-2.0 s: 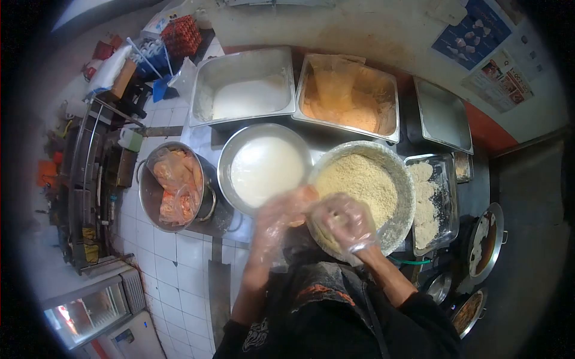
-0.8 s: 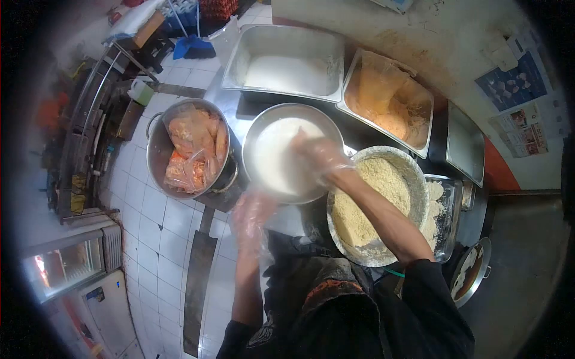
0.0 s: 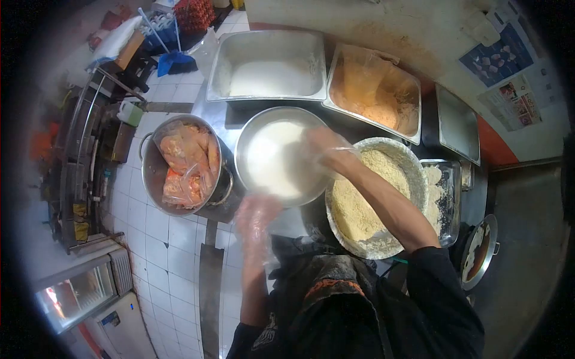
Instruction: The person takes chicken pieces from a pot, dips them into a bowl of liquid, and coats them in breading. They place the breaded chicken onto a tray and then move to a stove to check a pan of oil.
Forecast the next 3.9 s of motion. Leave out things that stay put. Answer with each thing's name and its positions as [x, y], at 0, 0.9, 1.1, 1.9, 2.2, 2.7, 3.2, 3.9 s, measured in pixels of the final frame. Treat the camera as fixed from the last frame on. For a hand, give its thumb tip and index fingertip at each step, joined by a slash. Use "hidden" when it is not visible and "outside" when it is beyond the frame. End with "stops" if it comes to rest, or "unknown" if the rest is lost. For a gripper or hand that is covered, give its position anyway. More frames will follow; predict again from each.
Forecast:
chicken piece: hidden hidden hidden hidden [286, 149] [379, 186] [370, 193] hidden
left hand: [262, 195]/[262, 189] [383, 231]/[388, 217] [377, 230]/[380, 217] [355, 244]/[357, 230] [358, 246]/[360, 232] [368, 242]/[369, 229] [364, 220]/[356, 214] [383, 210]/[382, 175]
right hand: [304, 147]/[310, 145] [279, 146]/[280, 142] [278, 145]/[281, 142] [282, 151]/[285, 147] [294, 148]/[302, 145] [385, 179]/[386, 186] [371, 214]/[374, 217] [394, 189]/[397, 182]

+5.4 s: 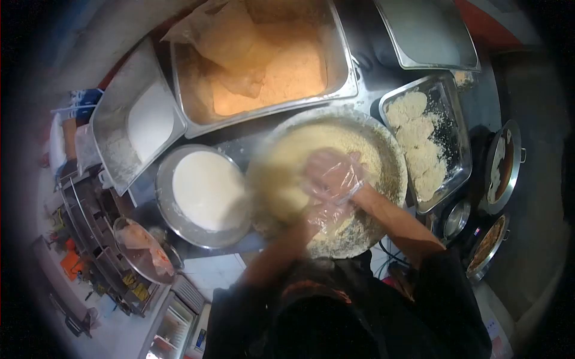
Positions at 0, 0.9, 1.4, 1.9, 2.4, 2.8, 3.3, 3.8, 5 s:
left hand: [335, 212]/[338, 188] [323, 216]/[322, 190] [321, 214]/[317, 185] [310, 211]/[279, 193] [341, 211]/[341, 192] [321, 218]/[330, 205] [316, 218]/[321, 214] [325, 230]/[327, 212] [317, 200]/[321, 188]
right hand: [313, 187]/[301, 166] [296, 200]/[286, 182] [282, 191]/[275, 172] [324, 152]/[325, 144] [302, 184]/[299, 169] [303, 183]/[295, 174] [288, 191]/[284, 179] [287, 201]/[282, 185] [289, 184]/[283, 166]

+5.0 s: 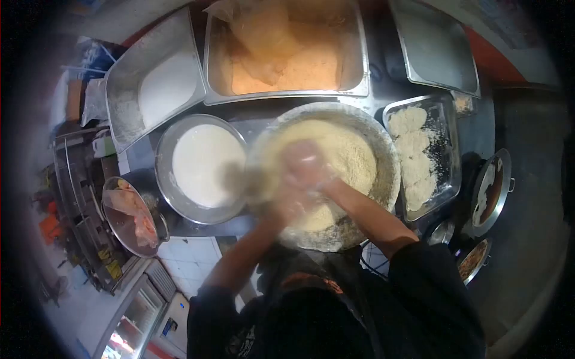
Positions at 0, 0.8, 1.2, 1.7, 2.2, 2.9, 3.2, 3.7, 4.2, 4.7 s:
chicken piece: hidden hidden hidden hidden hidden [388, 189] [456, 194] [446, 183] stops
left hand: [314, 192]/[318, 182] [285, 193]/[298, 188] [311, 218]/[302, 192] [303, 217]/[305, 204] [300, 216]/[301, 201] [292, 210]/[292, 195] [293, 208]/[292, 192] [299, 202]/[295, 186] [323, 205]/[315, 196] [331, 222]/[315, 231]
right hand: [289, 172]/[286, 154] [282, 166]/[280, 155] [333, 181]/[342, 177] [319, 173]/[337, 165] [324, 178]/[337, 172] [406, 195]/[415, 179] [462, 196]/[465, 189] [457, 185]/[457, 183] [469, 185]/[470, 183] [450, 194]/[449, 185]

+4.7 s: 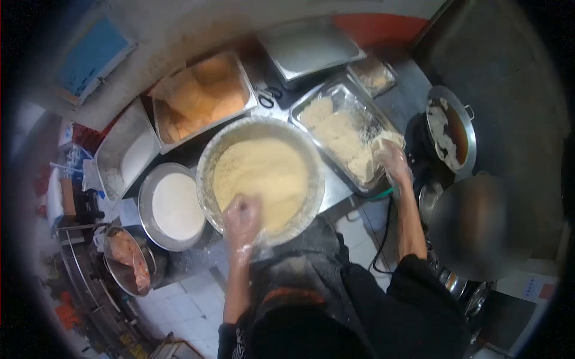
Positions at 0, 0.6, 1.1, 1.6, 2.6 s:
left hand: [256, 196]/[250, 210] [348, 250]/[350, 236] [368, 267]/[363, 263] [359, 257]/[347, 255] [440, 198]/[434, 190]
right hand: [386, 143]/[383, 139] [368, 198]/[357, 174] [416, 252]/[424, 235] [413, 249]/[410, 250] [417, 262]/[417, 258]

